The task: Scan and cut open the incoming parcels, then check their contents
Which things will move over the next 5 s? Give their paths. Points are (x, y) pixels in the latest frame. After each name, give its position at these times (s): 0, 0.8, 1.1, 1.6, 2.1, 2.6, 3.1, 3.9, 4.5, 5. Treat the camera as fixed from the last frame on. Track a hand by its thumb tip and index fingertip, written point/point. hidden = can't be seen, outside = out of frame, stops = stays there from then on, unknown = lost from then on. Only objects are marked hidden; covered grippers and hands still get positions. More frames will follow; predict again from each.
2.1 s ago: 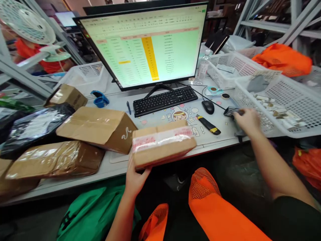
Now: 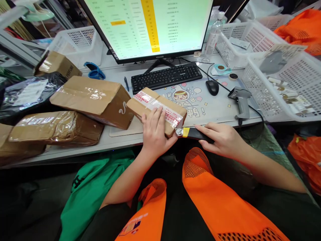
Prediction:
cardboard box with red-and-white tape: (156, 112) (156, 110) (155, 111) (156, 114) (157, 117) (156, 114) (150, 114) (153, 107) (157, 110) (149, 115)
black and yellow utility knife: (195, 134) (187, 132) (215, 109) (186, 86) (200, 116) (187, 140) (207, 120) (172, 116) (187, 89) (183, 103)
left hand: (176, 132)/(166, 110) (175, 132)/(165, 110) (160, 133)/(163, 121) (143, 127)/(136, 120) (175, 139)/(162, 124) (174, 136)/(163, 125) (145, 136)/(145, 128) (168, 129)/(133, 127) (165, 134)/(142, 121) (147, 127)/(147, 117)
right hand: (200, 139)/(194, 126) (196, 136)/(189, 125) (217, 116)/(215, 105) (188, 89)/(183, 91) (195, 124)/(190, 111) (192, 143)/(186, 133) (212, 123)/(208, 112) (174, 119)/(166, 117) (186, 88)/(185, 85) (176, 110)/(174, 100)

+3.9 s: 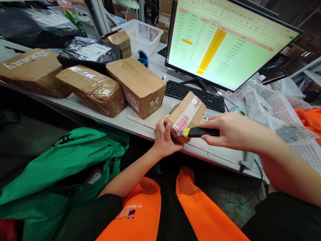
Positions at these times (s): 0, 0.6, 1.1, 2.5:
cardboard box with red-and-white tape: (186, 116) (187, 120) (180, 121) (187, 124)
black and yellow utility knife: (200, 133) (216, 118) (205, 124) (217, 133)
left hand: (183, 139)/(169, 124) (179, 143)/(176, 124) (173, 130)/(176, 121) (155, 105)/(162, 108)
right hand: (202, 136)/(194, 131) (219, 117)/(216, 113) (198, 128)/(199, 119) (204, 144)/(197, 140)

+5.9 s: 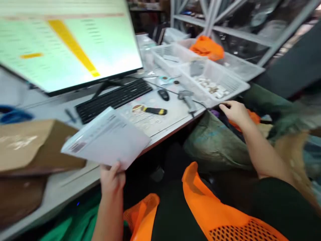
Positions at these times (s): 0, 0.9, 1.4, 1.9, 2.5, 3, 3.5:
grey barcode scanner: (188, 100) (176, 122) (183, 104) (182, 102) stops
white product box: (106, 139) (108, 124) (91, 150) (102, 154) (90, 158) (89, 159) (88, 159)
left hand: (115, 162)/(104, 153) (118, 144)/(95, 143) (104, 167)/(78, 174) (109, 168)/(86, 170) (104, 166)/(85, 171) unknown
right hand: (217, 107)/(217, 106) (172, 130)/(173, 125) (179, 103)/(183, 104) (129, 100)/(129, 94) (128, 98)/(132, 93) (130, 97)/(133, 92) (127, 95)/(129, 89)

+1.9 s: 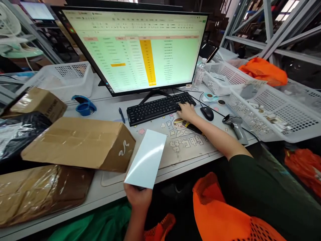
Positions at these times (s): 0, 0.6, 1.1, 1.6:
white product box: (146, 159) (137, 160) stops

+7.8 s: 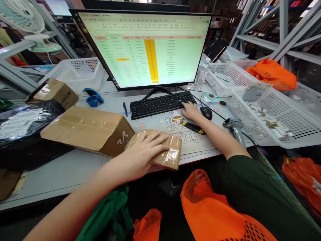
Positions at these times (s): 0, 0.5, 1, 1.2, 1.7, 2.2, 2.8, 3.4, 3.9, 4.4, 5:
black and yellow utility knife: (193, 127) (190, 126) (191, 171) (183, 169) (214, 130) (210, 146) (195, 151) (199, 127) (195, 144) (175, 142) (205, 132)
brown parcel wrapped in clear tape: (155, 149) (150, 151) (153, 146) (153, 146) (155, 146) (162, 141) (154, 135) (156, 136) (164, 142) (162, 142) (166, 140)
left hand: (154, 159)/(169, 150) (164, 167)/(161, 153) (167, 164)/(161, 145) (167, 163)/(162, 145) (158, 168)/(159, 151) (162, 157)/(148, 142) (173, 148)/(161, 137) (168, 152)/(158, 141) (163, 154)/(155, 141) (163, 154)/(160, 149) (166, 130)/(164, 121)
right hand: (182, 109)/(182, 102) (186, 122)/(189, 116) (196, 172)/(190, 159) (187, 174)/(181, 162) (210, 138)/(210, 129) (209, 151)/(207, 141) (195, 155)/(191, 144) (199, 134)/(197, 124) (198, 147)/(191, 136) (184, 140)/(186, 134) (203, 135)/(201, 127)

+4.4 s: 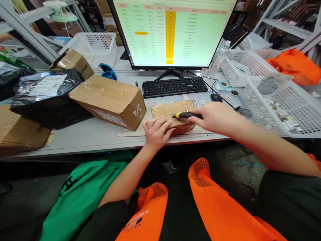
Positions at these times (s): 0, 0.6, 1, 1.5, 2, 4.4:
black and yellow utility knife: (187, 115) (214, 112) (205, 113) (208, 107) (229, 120) (231, 115)
brown parcel wrapped in clear tape: (173, 117) (176, 117) (179, 118) (179, 119) (179, 121) (189, 120)
left hand: (173, 127)/(170, 123) (177, 106)/(176, 99) (179, 111)/(182, 101) (178, 109)/(177, 106) (177, 107)/(178, 102) (193, 116)/(188, 115)
right hand: (195, 115)/(197, 111) (212, 116)/(211, 110) (204, 116)/(200, 109) (212, 108)/(211, 104) (202, 111)/(200, 106) (241, 124)/(236, 113)

